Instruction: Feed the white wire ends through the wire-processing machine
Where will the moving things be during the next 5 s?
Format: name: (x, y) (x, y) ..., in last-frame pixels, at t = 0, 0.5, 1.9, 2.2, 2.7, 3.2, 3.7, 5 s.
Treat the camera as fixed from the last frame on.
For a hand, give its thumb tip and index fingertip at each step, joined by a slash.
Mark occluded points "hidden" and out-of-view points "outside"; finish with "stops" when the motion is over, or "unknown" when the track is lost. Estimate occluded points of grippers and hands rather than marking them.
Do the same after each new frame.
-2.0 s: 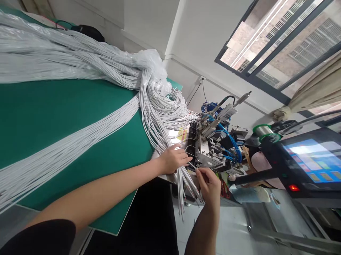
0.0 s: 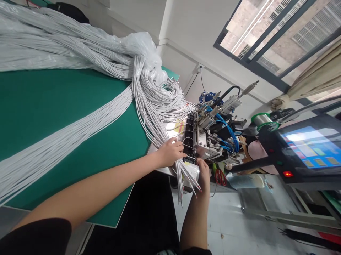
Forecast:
white wire: hidden hidden (192, 161) (194, 160) (190, 158) (189, 155) (189, 155) hidden
white wire: hidden hidden hidden hidden hidden hidden (189, 177) (195, 161)
right hand: (197, 159)/(197, 164) (204, 172)/(202, 176) (203, 161)/(201, 164) (202, 160)/(200, 163) (197, 159)/(198, 164) (202, 163)/(200, 167) (196, 186)/(196, 189) (206, 163)/(204, 169)

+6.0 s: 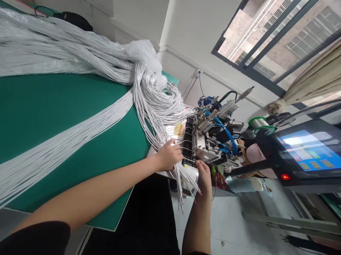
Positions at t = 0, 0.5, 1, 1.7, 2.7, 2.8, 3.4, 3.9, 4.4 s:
white wire: hidden hidden (188, 180) (196, 163) (190, 160) (190, 160) (187, 149) stops
white wire: hidden hidden hidden hidden hidden hidden hidden (192, 170) (197, 165)
left hand: (176, 158)/(180, 158) (175, 157)/(179, 156) (177, 155)/(182, 155) (182, 158)/(188, 159) (176, 158)/(184, 157) (176, 158)/(184, 158) (175, 157)/(183, 155) (181, 157)/(187, 157) (184, 160)/(187, 160)
right hand: (197, 161)/(198, 167) (203, 169)/(201, 173) (192, 193)/(194, 193) (206, 166)/(203, 169) (197, 161)/(198, 167) (197, 161)/(197, 167) (203, 170)/(200, 176) (198, 181)/(195, 174) (209, 168)/(207, 168)

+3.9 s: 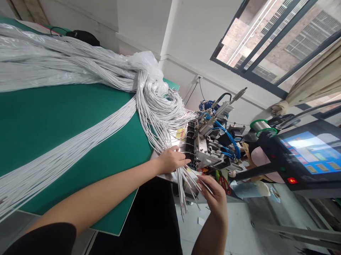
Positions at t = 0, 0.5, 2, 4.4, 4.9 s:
white wire: (194, 174) (199, 169) (196, 168) hidden hidden
bunch of white wires with metal connectors: (185, 118) (185, 118) (185, 118) (190, 115) (191, 113)
left hand: (183, 160)/(189, 160) (185, 164)/(189, 164) (181, 164)/(189, 165) (191, 117)/(189, 114) (192, 107)/(191, 107)
right hand: (200, 185)/(197, 178) (211, 172)/(210, 172) (207, 170)/(204, 167) unknown

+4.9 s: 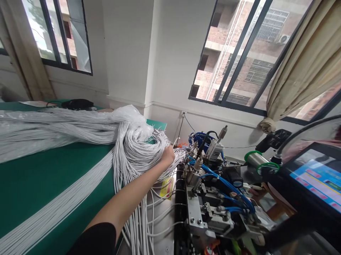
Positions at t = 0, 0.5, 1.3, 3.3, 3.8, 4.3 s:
bunch of white wires with metal connectors: (176, 154) (173, 160) (173, 160) (173, 157) (172, 154) (172, 150)
left hand: (174, 148)/(174, 148) (181, 233)/(177, 234) outside (177, 165)/(172, 162) unknown

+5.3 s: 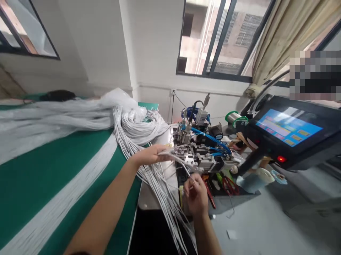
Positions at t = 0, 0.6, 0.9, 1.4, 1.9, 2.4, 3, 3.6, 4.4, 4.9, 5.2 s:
white wire: (184, 167) (179, 174) (178, 175) (178, 177) (184, 172) hidden hidden hidden hidden hidden hidden
bunch of white wires with metal connectors: (166, 152) (160, 158) (160, 159) (164, 160) (163, 153) (163, 160) (171, 171) (171, 167) stops
left hand: (174, 158)/(173, 162) (168, 165)/(167, 166) (168, 166)/(165, 167) (169, 167)/(165, 169) (169, 158)/(164, 165) (170, 164)/(156, 162) (171, 179)/(157, 174) (173, 171)/(162, 176) (173, 171)/(159, 173) (173, 172)/(161, 173) (171, 176)/(163, 176)
right hand: (194, 181)/(192, 185) (180, 191)/(177, 195) (181, 196)/(179, 205) (184, 191)/(178, 206) (190, 193)/(180, 202) (194, 184)/(186, 190) (187, 187)/(181, 194) (188, 188)/(182, 198) (186, 190)/(182, 200) (186, 190)/(182, 201) (185, 191)/(183, 204)

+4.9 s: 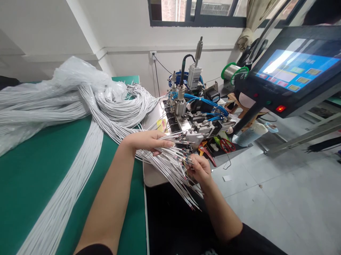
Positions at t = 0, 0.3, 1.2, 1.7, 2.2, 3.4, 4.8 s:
bunch of white wires with metal connectors: (172, 143) (171, 144) (173, 148) (173, 148) stops
left hand: (175, 147)/(162, 151) (174, 152)/(165, 153) (175, 157)/(165, 158) (174, 161)/(168, 160) stops
right hand: (192, 160)/(189, 171) (192, 162)/(191, 173) (185, 160)/(188, 171) stops

